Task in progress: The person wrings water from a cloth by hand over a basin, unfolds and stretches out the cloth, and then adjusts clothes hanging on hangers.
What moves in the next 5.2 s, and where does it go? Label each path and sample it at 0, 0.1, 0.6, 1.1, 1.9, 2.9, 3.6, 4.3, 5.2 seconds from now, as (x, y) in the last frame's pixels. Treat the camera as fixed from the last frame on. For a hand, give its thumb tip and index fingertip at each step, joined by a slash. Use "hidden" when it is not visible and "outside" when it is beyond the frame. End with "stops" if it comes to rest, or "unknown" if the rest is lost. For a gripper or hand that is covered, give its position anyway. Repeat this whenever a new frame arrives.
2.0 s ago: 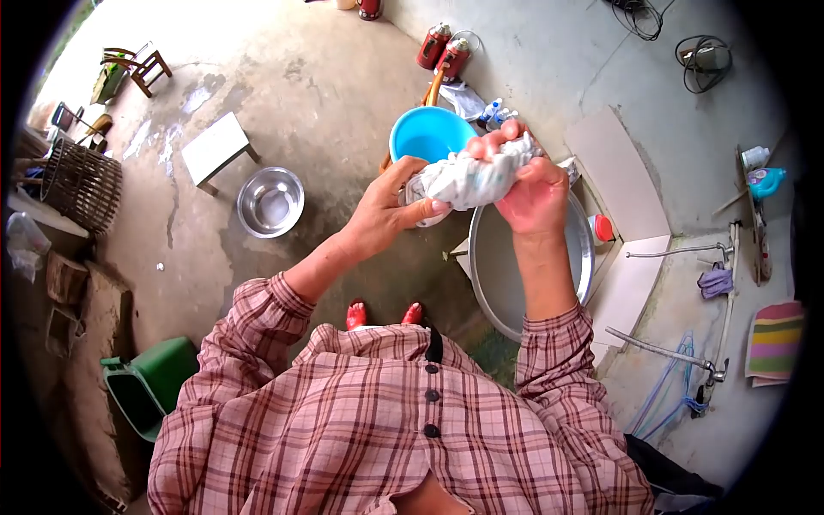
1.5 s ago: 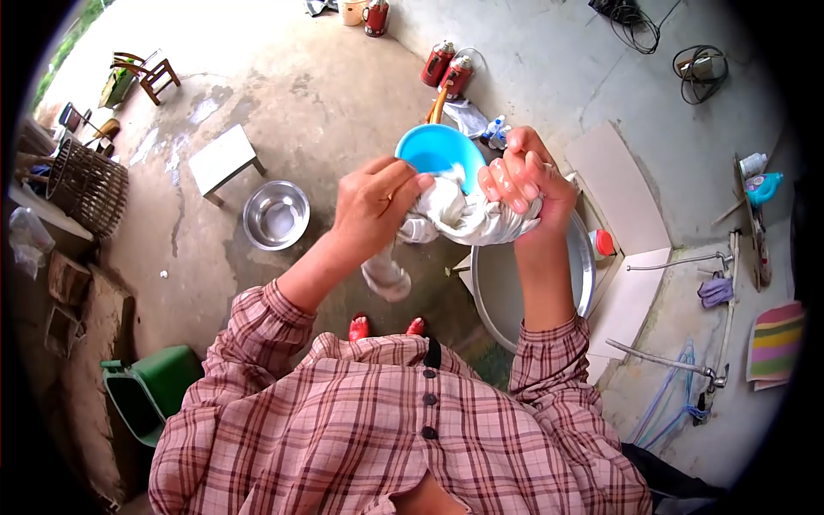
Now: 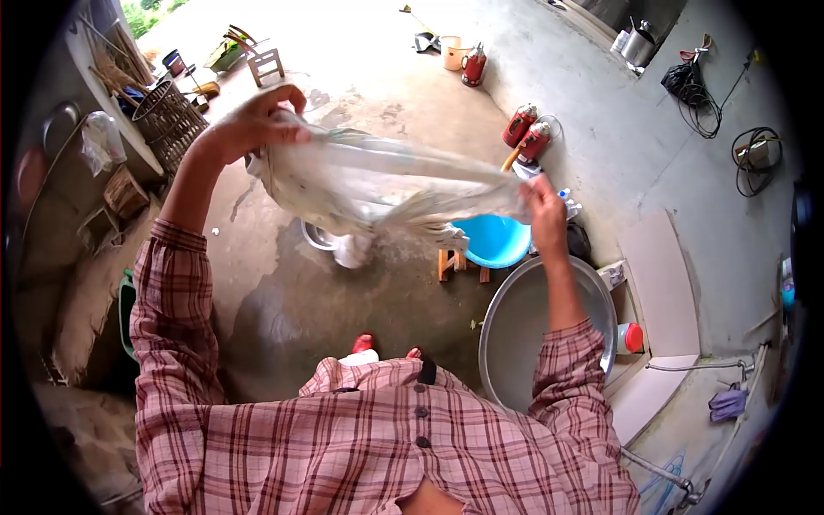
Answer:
white cloth with faint blue pattern: (380, 187) (389, 198) (360, 168) (338, 193) (323, 196) (309, 216) (315, 199) (264, 150) (340, 192)
left hand: (307, 143)/(310, 115) (299, 181)/(306, 153) (230, 102)/(234, 90) (199, 148)/(193, 135) (167, 169)/(146, 177) (170, 212)/(165, 213) (142, 219)/(131, 217) (93, 167)/(96, 165) (118, 227)/(120, 241)
right hand: (518, 187)/(520, 194) (522, 164)/(527, 172) (487, 165)/(497, 155) (526, 124)/(529, 131) (526, 91)/(531, 93) (505, 127)/(503, 131) (608, 72)/(609, 77) (614, 57)/(613, 59) (546, 44)/(560, 60)

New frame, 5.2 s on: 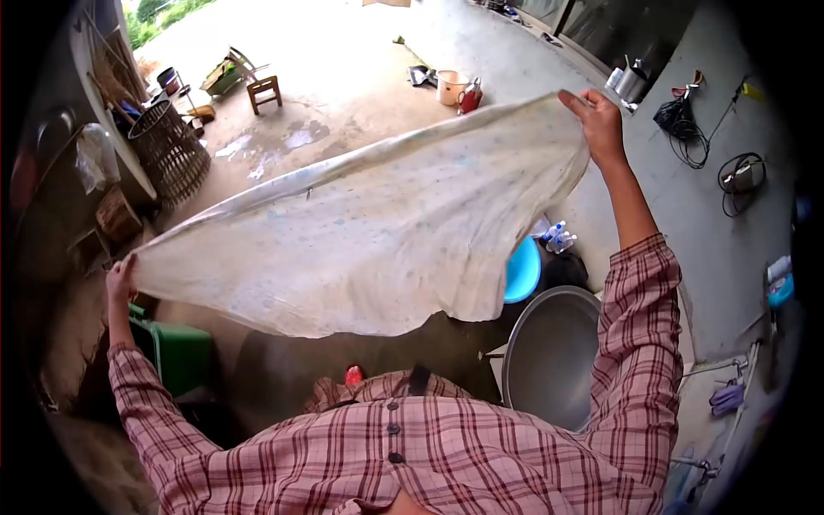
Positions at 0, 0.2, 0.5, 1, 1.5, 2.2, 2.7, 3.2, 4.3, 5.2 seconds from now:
white cloth with faint blue pattern: (380, 232) (387, 222) (400, 224) (355, 203) (310, 196) (317, 250) (292, 257) (295, 236) (235, 326) (310, 312)
left hand: (128, 253)/(129, 268) (136, 276)/(137, 287) (163, 243)/(160, 240) (365, 52)/(348, 46) outside (116, 139)/(123, 128) (106, 142)/(125, 106) unknown
right hand: (561, 97)/(572, 111) (570, 63)/(570, 73) (461, 25)/(470, 35) (430, 81)/(418, 74) (373, 266)/(369, 268) (475, 199)/(480, 212) (496, 211)/(503, 226) (472, 268)/(473, 254) (469, 300)/(470, 306) (560, 175)/(558, 180)

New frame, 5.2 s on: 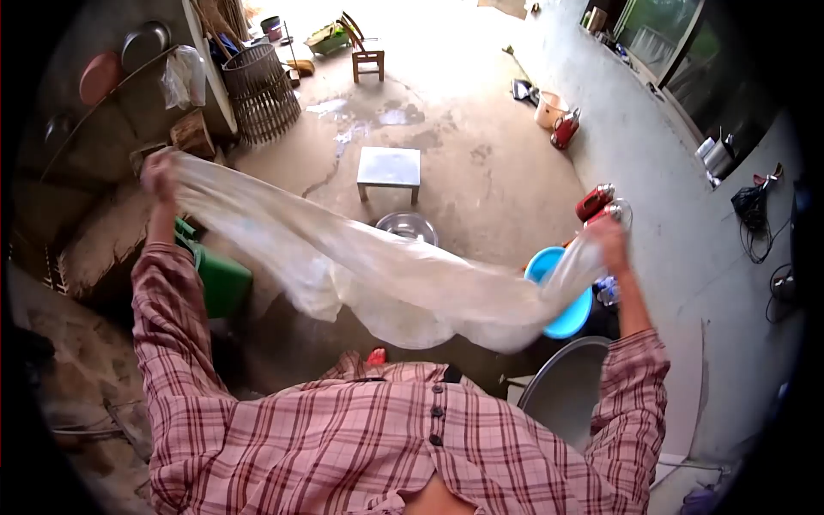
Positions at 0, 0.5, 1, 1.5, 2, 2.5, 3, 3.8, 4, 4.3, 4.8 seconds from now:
white cloth with faint blue pattern: (380, 277) (410, 222) (400, 209) (414, 233) (437, 254) (447, 263) (484, 215) (419, 191) (403, 186) (378, 191) (396, 208)
left hand: (164, 151)/(166, 152) (136, 121)/(140, 129) (137, 113)/(140, 122) (146, 140)/(147, 149) (148, 178)/(152, 185) (176, 151)/(180, 157) (539, 151)/(512, 137) outside outside outside outside
right hand: (641, 223)/(638, 228) (672, 185)/(673, 193) (692, 182)/(687, 184) (644, 211)/(650, 219) (659, 201)/(656, 204) (643, 166)/(651, 192) (499, 97)/(521, 102) (456, 288)/(457, 271) (465, 306)/(477, 276) (466, 325)/(464, 326) (525, 315)/(534, 311)

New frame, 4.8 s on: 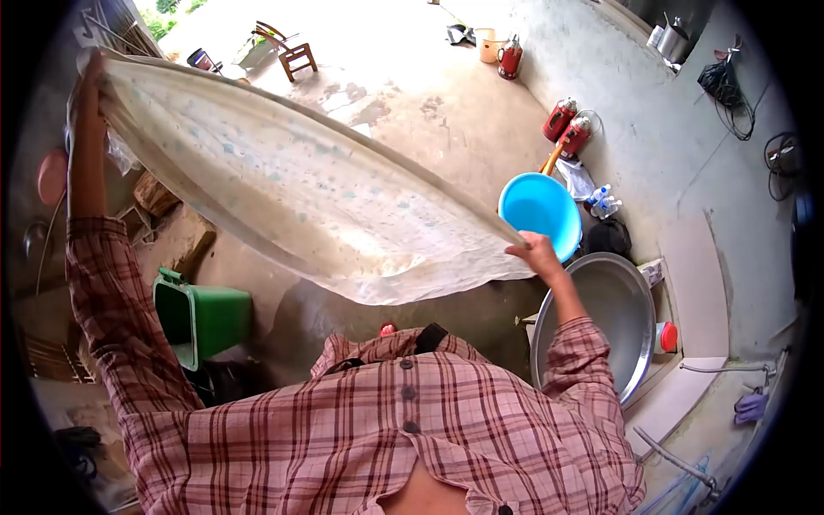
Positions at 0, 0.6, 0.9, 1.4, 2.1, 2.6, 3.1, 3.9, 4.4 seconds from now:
white cloth with faint blue pattern: (309, 187) (339, 167) (336, 158) (360, 153) (369, 155) (411, 216) (398, 186) (374, 134) (320, 175)
left hand: (101, 55)/(108, 64) (84, 131)/(80, 118) (65, 141)/(63, 130) (69, 155)/(69, 132) (92, 158)/(86, 146) (165, 76)/(163, 61) unknown
right hand: (505, 251)/(514, 245) (612, 131)/(611, 135) (633, 83)/(630, 78) (646, 70)/(642, 79) (623, 40)/(634, 46) outside/(533, 9) unknown

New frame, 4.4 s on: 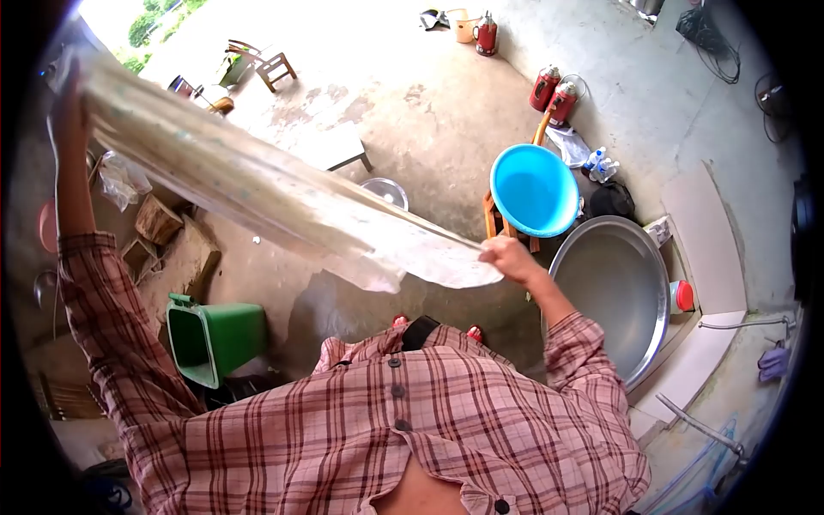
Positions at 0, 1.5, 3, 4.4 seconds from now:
white cloth with faint blue pattern: (270, 200) (223, 217) (326, 212) (295, 193)
left hand: (81, 75)/(75, 66) (51, 189)/(58, 186) (45, 234)/(43, 233) (82, 239)/(79, 238)
right hand: (481, 257)/(485, 249) (646, 71)/(661, 84) (618, 90)/(612, 85) (630, 38)/(627, 47)

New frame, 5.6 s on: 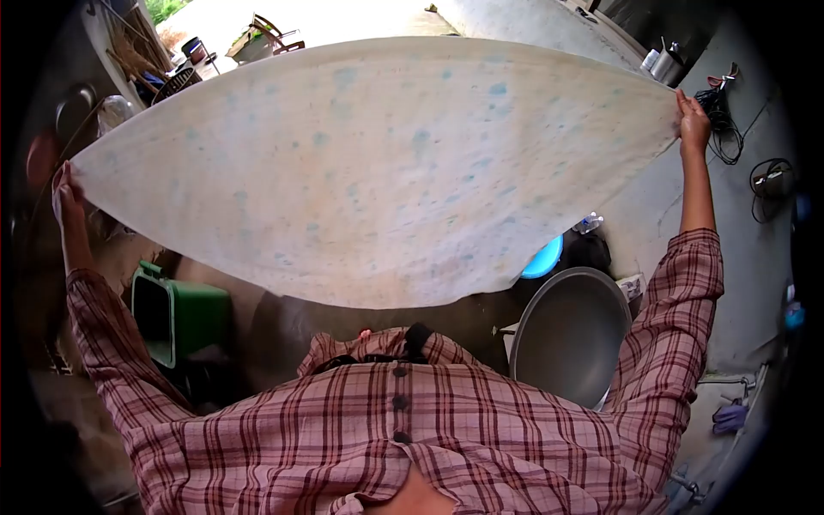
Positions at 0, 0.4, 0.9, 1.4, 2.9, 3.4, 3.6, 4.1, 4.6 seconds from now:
white cloth with faint blue pattern: (380, 174) (365, 202) (347, 191) (328, 186) hidden hidden hidden (402, 143) (375, 142)
left hand: (64, 167)/(68, 162) (80, 168)/(82, 168) (91, 152)/(92, 154) (89, 152)/(104, 151) unknown
right hand: (678, 86)/(675, 96) (646, 130)/(650, 131) (644, 120)/(644, 124) (673, 118)/(674, 125) unknown

